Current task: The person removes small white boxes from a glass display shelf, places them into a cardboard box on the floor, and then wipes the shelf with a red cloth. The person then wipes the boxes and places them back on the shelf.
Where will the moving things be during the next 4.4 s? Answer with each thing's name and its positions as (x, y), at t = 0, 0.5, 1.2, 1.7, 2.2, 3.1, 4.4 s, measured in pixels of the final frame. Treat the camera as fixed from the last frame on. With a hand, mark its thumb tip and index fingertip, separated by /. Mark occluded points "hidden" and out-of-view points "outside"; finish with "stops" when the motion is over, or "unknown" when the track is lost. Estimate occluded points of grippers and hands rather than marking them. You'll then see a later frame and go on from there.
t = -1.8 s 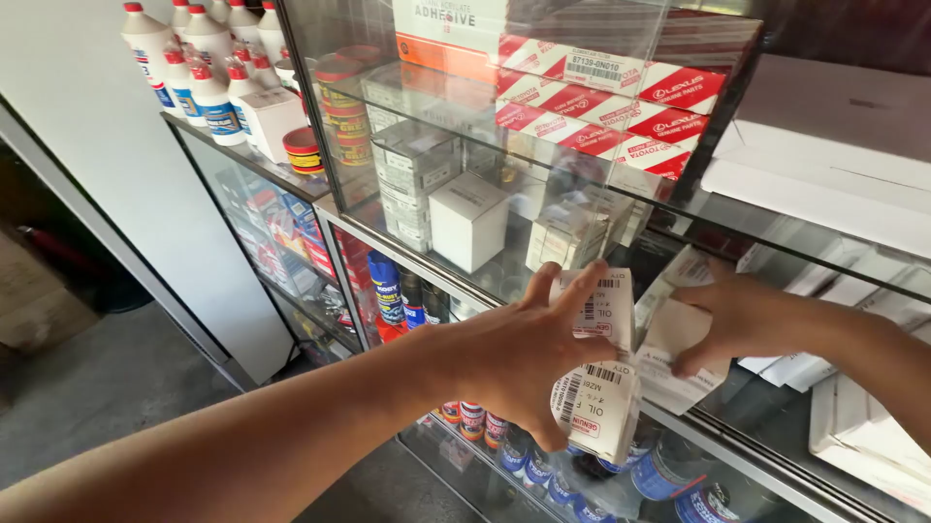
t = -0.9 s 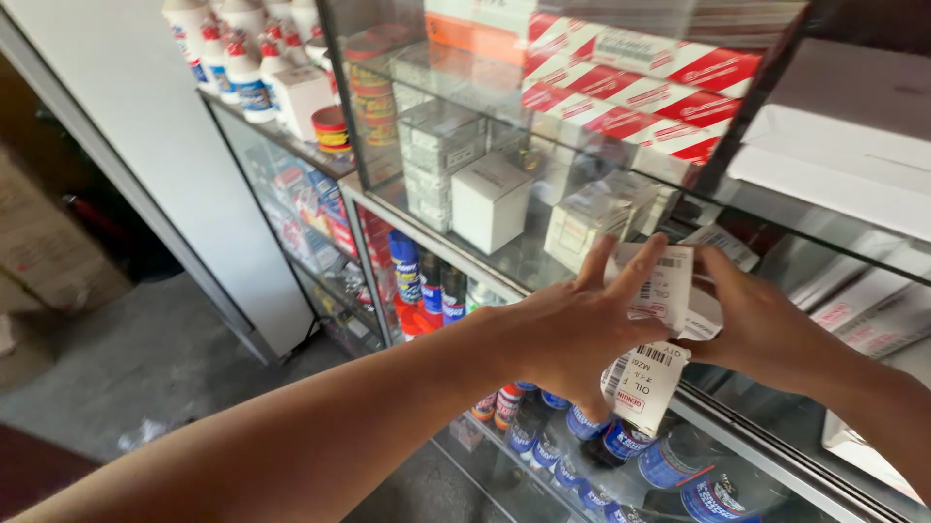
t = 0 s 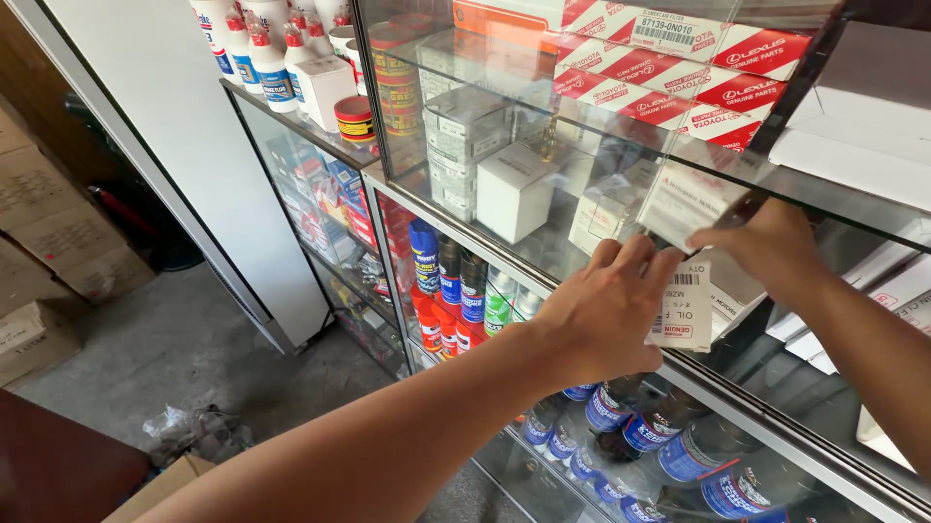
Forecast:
oil filter box: (689, 206) (668, 198) (651, 167) (657, 160) (665, 162) stops
oil filter box: (684, 305) (685, 307) (686, 315) (682, 312) (683, 313) (701, 312) (715, 303)
oil filter box: (732, 291) (732, 291) (732, 291) (732, 291) (732, 291) (732, 291) (693, 222)
left hand: (646, 361)/(672, 256) (649, 355)/(679, 255) (651, 364)/(682, 261) (651, 363)/(680, 259) (653, 360)/(677, 258) (671, 364)/(679, 266) (679, 336)/(680, 290)
right hand: (693, 242)/(707, 207) (675, 220)/(711, 168) (654, 191)/(713, 155) (662, 181)/(693, 159) (650, 187)/(661, 179) (716, 209)/(731, 201) (715, 191)/(706, 200)

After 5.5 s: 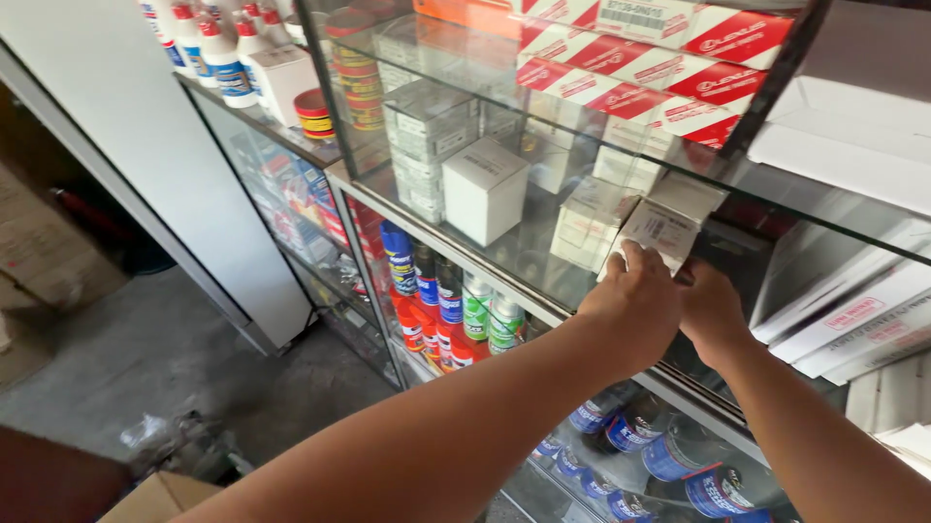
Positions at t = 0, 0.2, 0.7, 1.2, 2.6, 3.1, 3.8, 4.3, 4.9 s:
oil filter box: (652, 240) (646, 242) (623, 211) stops
white barcode box: hidden hidden outside outside outside outside (334, 372) (678, 297) (755, 288)
white barcode box: hidden hidden outside outside outside outside (276, 362) (576, 326) (679, 255)
left hand: (643, 324)/(642, 277) (640, 330)/(634, 304) (596, 330)/(597, 310) (290, 417)/(313, 428) outside outside (249, 353)/(272, 302) (566, 333)/(530, 252) (695, 315)/(607, 201)
right hand: (656, 279)/(662, 268) (640, 270)/(659, 260) (614, 293)/(638, 274) (303, 437)/(253, 472) outside/(17, 521) outside/(59, 469) (402, 376)/(473, 316) (657, 321)/(749, 258) (678, 319)/(741, 300)

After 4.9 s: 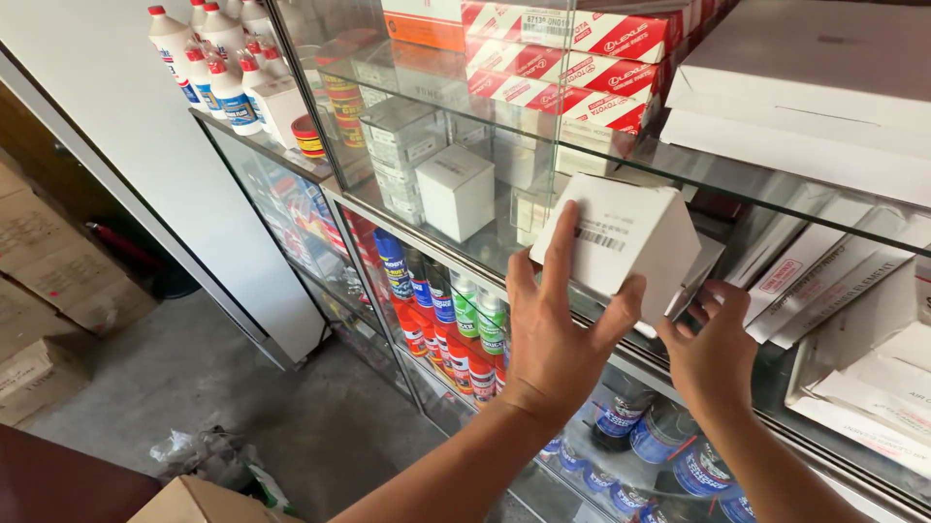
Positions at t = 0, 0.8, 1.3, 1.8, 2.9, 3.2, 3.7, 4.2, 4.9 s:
white barcode box: (695, 273) (681, 203) (688, 203) (673, 174) stops
white barcode box: (618, 247) (594, 264) (613, 263) (660, 255) (677, 218) (661, 196) stops
left hand: (638, 296)/(563, 208) (629, 304)/(569, 228) (647, 302)/(590, 233) (674, 309)/(639, 231) (676, 274)/(676, 231) (622, 283)/(633, 270) (254, 385)/(286, 396) outside outside
right hand: (652, 310)/(708, 290) (678, 241)/(665, 245) (681, 187)/(666, 201) (679, 289)/(672, 286) (686, 257)/(677, 248) (660, 269)/(630, 259) (238, 440)/(234, 425) outside outside

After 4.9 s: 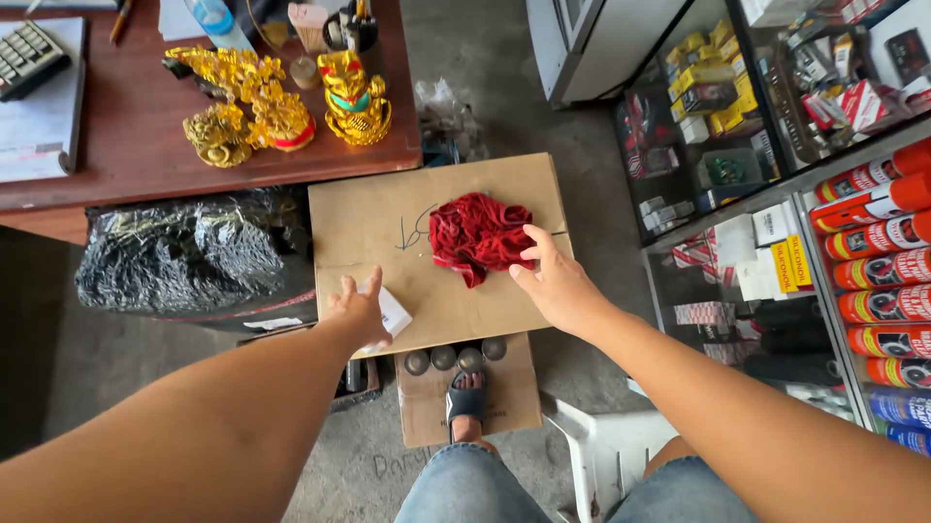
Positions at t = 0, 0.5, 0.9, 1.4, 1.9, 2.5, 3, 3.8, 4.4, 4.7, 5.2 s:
white barcode box: (384, 315) (441, 277) (700, 231) outside hidden outside outside stops
left hand: (382, 349)/(380, 264) (450, 313)/(426, 227) (741, 254)/(696, 146) outside unknown
right hand: (513, 269)/(528, 224) (499, 289)/(524, 253) (740, 229)/(701, 232) outside unknown

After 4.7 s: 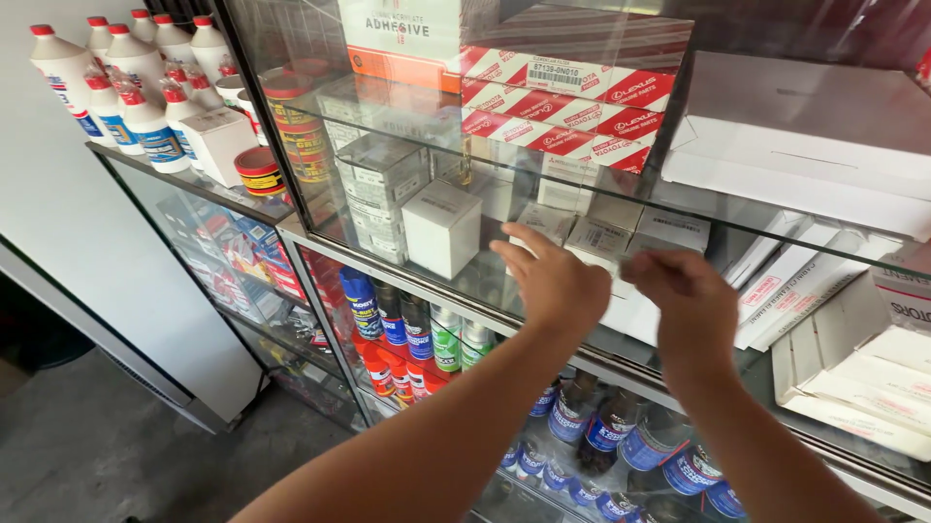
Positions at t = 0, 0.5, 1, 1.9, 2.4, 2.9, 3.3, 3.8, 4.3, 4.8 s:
sliding glass door: (509, 157) (598, 170) (708, 187) (708, 187) (708, 187) (708, 187) (708, 187) (708, 187) (708, 187) hidden
sliding glass door: (419, 145) (421, 146) (457, 143) (471, 153) (507, 156) (552, 155) (563, 152) (597, 159) (630, 175) (629, 189)
left hand: (590, 268)/(504, 229) (385, 192)/(341, 154) (420, 202)/(391, 176) (506, 236)/(506, 213) (370, 203)/(370, 191) (496, 227)/(441, 202) (403, 156)/(385, 136) (468, 187)/(453, 154) (554, 229)/(540, 190) (501, 222)/(506, 205)
right hand: (635, 260)/(636, 252) (709, 288)/(708, 284) (639, 337)/(683, 322) (487, 310)/(499, 291) (478, 304)/(487, 278) (465, 316)/(478, 280) (460, 303)/(469, 276) (436, 293)/(450, 269) (435, 287)/(454, 234) (447, 259)/(465, 221)

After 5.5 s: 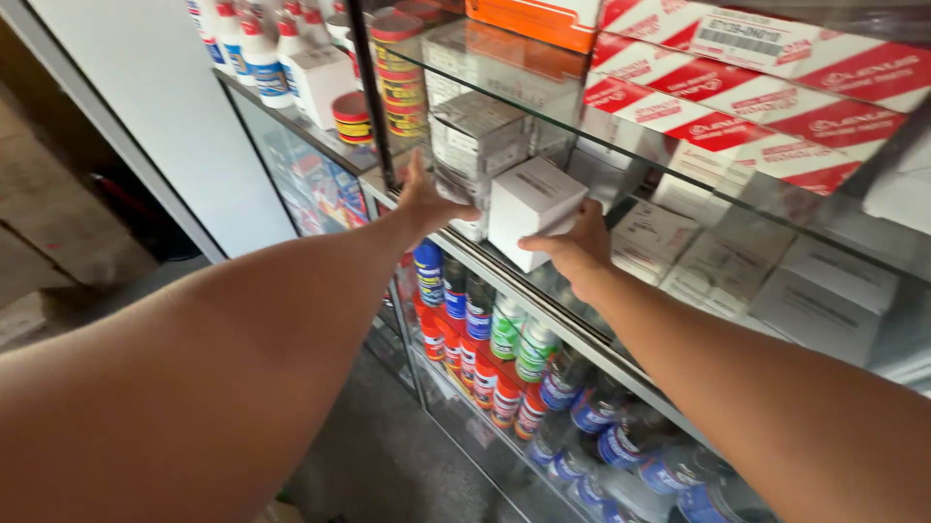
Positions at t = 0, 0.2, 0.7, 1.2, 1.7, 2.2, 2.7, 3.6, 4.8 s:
white barcode box: (534, 212) (554, 214) (555, 226) (381, 301) (161, 444) outside outside outside hidden
stack of small grey-white boxes: (474, 160) (482, 156) (466, 159) (306, 271) (108, 427) outside outside outside hidden
left hand: (479, 216)/(411, 151) (493, 202)/(437, 148) (470, 204)/(413, 151) (339, 311)/(260, 263) (163, 458)/(70, 435) outside outside outside (513, 196)/(488, 146)
right hand: (522, 243)/(575, 207) (526, 242)/(582, 205) (531, 248)/(590, 210) (405, 321)/(454, 257) (231, 454)/(268, 357) outside/(49, 515) outside outside (560, 211)/(612, 183)

